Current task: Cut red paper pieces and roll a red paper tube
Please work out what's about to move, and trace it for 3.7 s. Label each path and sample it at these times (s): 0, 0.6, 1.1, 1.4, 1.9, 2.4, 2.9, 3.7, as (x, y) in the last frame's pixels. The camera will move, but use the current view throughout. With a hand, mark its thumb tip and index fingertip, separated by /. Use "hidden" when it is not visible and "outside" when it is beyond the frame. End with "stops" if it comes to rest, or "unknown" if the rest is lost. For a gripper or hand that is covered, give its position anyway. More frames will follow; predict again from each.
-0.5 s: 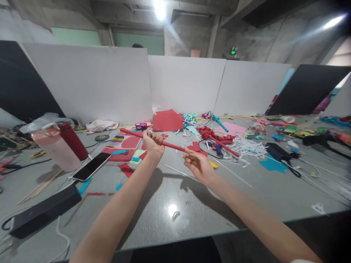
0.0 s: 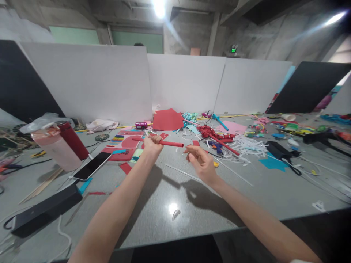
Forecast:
right hand: (190, 155)/(187, 149) (190, 159)/(183, 151) (188, 156)/(182, 150) (187, 157)/(184, 151) (193, 159)/(184, 152) (193, 162)/(181, 157) (190, 160)/(179, 154) (197, 149)/(196, 146)

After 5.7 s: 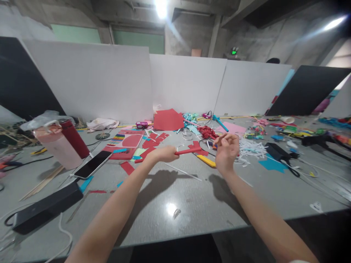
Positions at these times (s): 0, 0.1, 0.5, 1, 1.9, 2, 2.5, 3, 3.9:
red paper tube: (170, 154) (170, 155) (179, 162) (173, 164) (182, 179) (183, 179) (183, 181) (173, 165) (171, 163)
left hand: (181, 158)/(173, 158) (178, 157)/(174, 159) (181, 166)/(178, 166) (180, 165)/(176, 167) (190, 167)/(189, 175) (191, 169)/(189, 175) (192, 171)/(189, 173) (174, 155)/(172, 159) (173, 155)/(171, 157)
right hand: (222, 140)/(218, 140) (204, 147)/(203, 142) (187, 166)/(188, 165) (188, 163)/(190, 160) (191, 149)/(189, 157) (190, 149)/(189, 158) (191, 149)/(189, 159) (181, 173)/(185, 173) (200, 159)/(202, 157)

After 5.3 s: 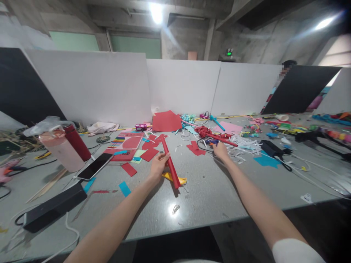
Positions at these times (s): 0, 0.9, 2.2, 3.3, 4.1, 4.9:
red paper tube: (171, 162) (171, 163) (163, 155) (175, 166) stops
dark blue hot glue gun: (215, 142) (220, 130) (204, 136) (202, 138) (196, 137) (191, 140)
left hand: (171, 154)/(169, 156) (171, 154)/(169, 157) (163, 148)/(162, 153) (177, 157)/(175, 160) stops
right hand: (214, 144)/(214, 146) (218, 135)/(221, 132) (201, 141)/(205, 142) (200, 142)/(203, 143) (199, 146)/(198, 143) (197, 146)/(196, 143)

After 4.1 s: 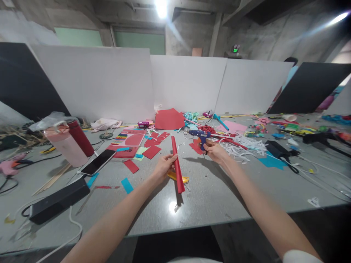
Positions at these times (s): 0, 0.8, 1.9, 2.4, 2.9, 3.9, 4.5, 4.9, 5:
red paper tube: (177, 164) (177, 163) (182, 174) (183, 158) (179, 155) (182, 159) (181, 164) stops
dark blue hot glue gun: (201, 136) (195, 139) (205, 150) stops
left hand: (179, 155)/(177, 159) (179, 155)/(177, 159) (190, 165)/(187, 167) (185, 165)/(180, 165) (180, 162)/(176, 162) (187, 163)/(179, 169) (189, 164)/(179, 172) (188, 162)/(182, 172) (188, 162)/(184, 172)
right hand: (202, 145)/(202, 142) (200, 145)/(200, 142) (187, 148)/(187, 154) (197, 142)/(200, 139) (201, 139)/(202, 141) (205, 138)/(203, 142) (202, 140)/(201, 142) (194, 144)/(190, 149) (194, 144)/(190, 149)

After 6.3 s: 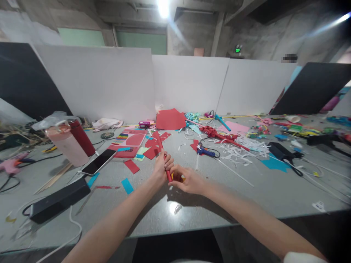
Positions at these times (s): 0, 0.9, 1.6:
red paper tube: (163, 155) (190, 153) (202, 134)
left hand: (163, 146)/(166, 155) (185, 163)/(179, 166) (187, 167)/(186, 161)
right hand: (170, 185)/(172, 178) (200, 145)/(200, 140) (199, 114)/(207, 128)

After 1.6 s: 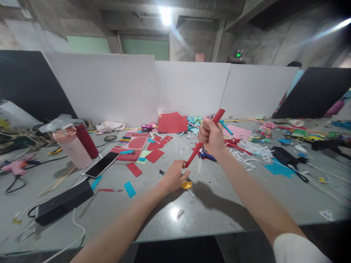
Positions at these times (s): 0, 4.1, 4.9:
red paper tube: (205, 138) (181, 161) (180, 160)
left hand: (189, 171)/(188, 165) (182, 164)/(182, 172) (181, 162)/(182, 171)
right hand: (202, 119)/(210, 132) (163, 133)/(161, 127) (161, 137)/(159, 135)

